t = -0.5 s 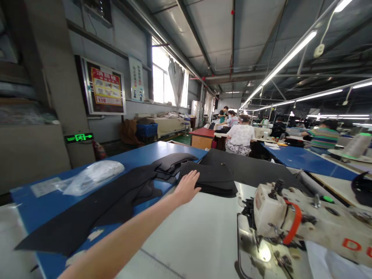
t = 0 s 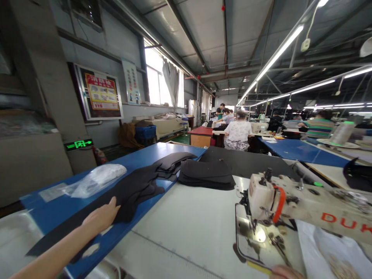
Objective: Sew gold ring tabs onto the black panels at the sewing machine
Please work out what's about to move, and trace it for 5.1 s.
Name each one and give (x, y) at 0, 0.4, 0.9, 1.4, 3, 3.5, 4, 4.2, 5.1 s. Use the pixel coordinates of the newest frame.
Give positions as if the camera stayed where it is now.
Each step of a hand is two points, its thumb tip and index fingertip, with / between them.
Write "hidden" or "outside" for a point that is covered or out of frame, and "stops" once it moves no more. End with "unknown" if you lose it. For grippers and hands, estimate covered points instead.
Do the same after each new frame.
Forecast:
black fabric panel: (130, 223) (159, 235) (198, 252) (209, 246) (221, 244) stops
short black strap tab: hidden hidden hidden (291, 237) outside (264, 260) (264, 261) (264, 262) (293, 271)
small gold ring: hidden hidden hidden hidden hidden hidden hidden (331, 250) (308, 278)

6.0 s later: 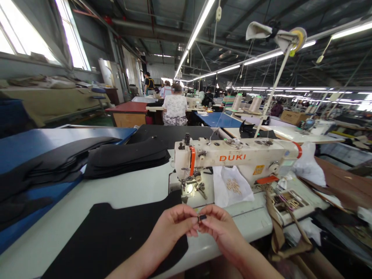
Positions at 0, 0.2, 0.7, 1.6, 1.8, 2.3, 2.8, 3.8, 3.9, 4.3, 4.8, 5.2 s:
short black strap tab: (201, 218) (196, 219) (187, 222) (190, 223) (190, 221) (190, 218) (189, 221) (189, 226) (191, 219) (182, 203) stops
small gold ring: (199, 219) (194, 221) (191, 223) (187, 224) (187, 223) (187, 220) (186, 222) (184, 226) (187, 220) (178, 203) hidden hidden
left hand: (201, 220)/(197, 220) (198, 221)/(192, 219) (193, 224)/(191, 221) (188, 226)/(182, 228) (189, 226)/(182, 226) (191, 224)/(187, 220) (186, 227)/(185, 225) (178, 211)/(182, 198) (178, 214)/(181, 200) (178, 216)/(179, 199) (179, 204)/(181, 210) (179, 204)/(180, 209)
right hand: (202, 219)/(202, 217) (200, 221)/(197, 218) (191, 221)/(194, 221) (197, 226)/(194, 230) (196, 226)/(195, 229) (194, 224)/(194, 226) (194, 224)/(191, 222) (193, 226)/(192, 230) (194, 221)/(194, 224) (184, 205)/(182, 207) stops

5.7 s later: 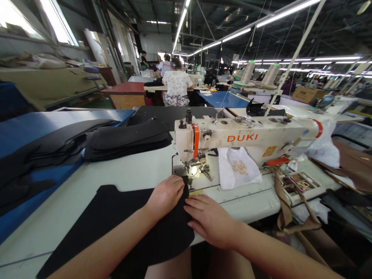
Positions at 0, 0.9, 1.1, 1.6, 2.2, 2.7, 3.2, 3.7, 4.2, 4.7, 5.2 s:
black fabric panel: (124, 219) (127, 214) (127, 214) (128, 214) (126, 214) (126, 214) (131, 210) (137, 198) stops
short black strap tab: (187, 184) (187, 185) (187, 185) (187, 184) (187, 183) (187, 184) (188, 179) (188, 172) stops
left hand: (182, 186)/(184, 191) (186, 188)/(185, 194) (186, 189)/(185, 193) (186, 188)/(187, 192) (187, 187)/(185, 193) (182, 190)/(188, 188) (184, 186)/(189, 183) (186, 176)/(190, 174) stops
right hand: (188, 226)/(182, 211) (188, 208)/(185, 205) (188, 208)/(184, 206) (188, 209)/(184, 206) (188, 200)/(185, 196) (187, 198)/(185, 195) (189, 191)/(187, 190) (191, 181)/(189, 182) (191, 180)/(189, 180) (191, 183)/(188, 182) (192, 185)/(188, 186)

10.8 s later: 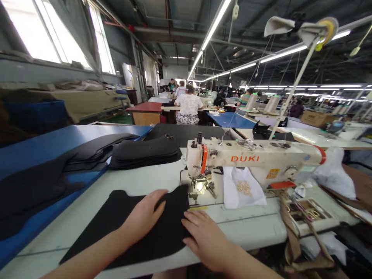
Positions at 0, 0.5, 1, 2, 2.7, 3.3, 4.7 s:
short black strap tab: hidden hidden hidden (198, 208) (208, 207) (214, 205) (212, 211)
small gold ring: hidden hidden hidden hidden (237, 192) (227, 199) (216, 211)
left hand: (163, 204)/(169, 195) (182, 220)/(187, 201) (182, 221)/(186, 202) (198, 207)/(197, 207) (207, 208)/(206, 208) (212, 207)/(211, 207) (209, 211)/(210, 213)
right hand: (183, 243)/(179, 225) (205, 180)/(205, 180) unknown

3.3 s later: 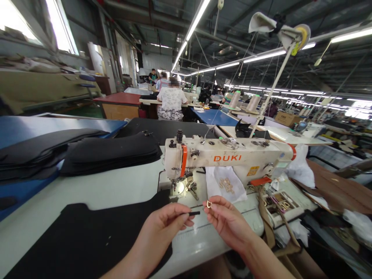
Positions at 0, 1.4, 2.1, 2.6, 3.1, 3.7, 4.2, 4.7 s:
short black strap tab: (194, 213) (191, 220) (180, 232) (169, 237) (164, 233) (167, 233) stops
small gold ring: (209, 205) (197, 220) (176, 233) (168, 238) (166, 233) stops
left hand: (191, 216)/(191, 215) (188, 222)/(189, 222) (177, 232)/(170, 231) (162, 232)/(166, 236) (168, 234)/(163, 237) (166, 235)/(161, 237) (170, 239)/(166, 234) (170, 240)/(167, 237)
right hand: (211, 207)/(211, 202) (201, 219)/(196, 213) (182, 227)/(180, 229) (167, 238)/(171, 236) (165, 236)/(168, 232) (173, 235)/(172, 238) (173, 237)/(171, 241) (172, 237)/(171, 237)

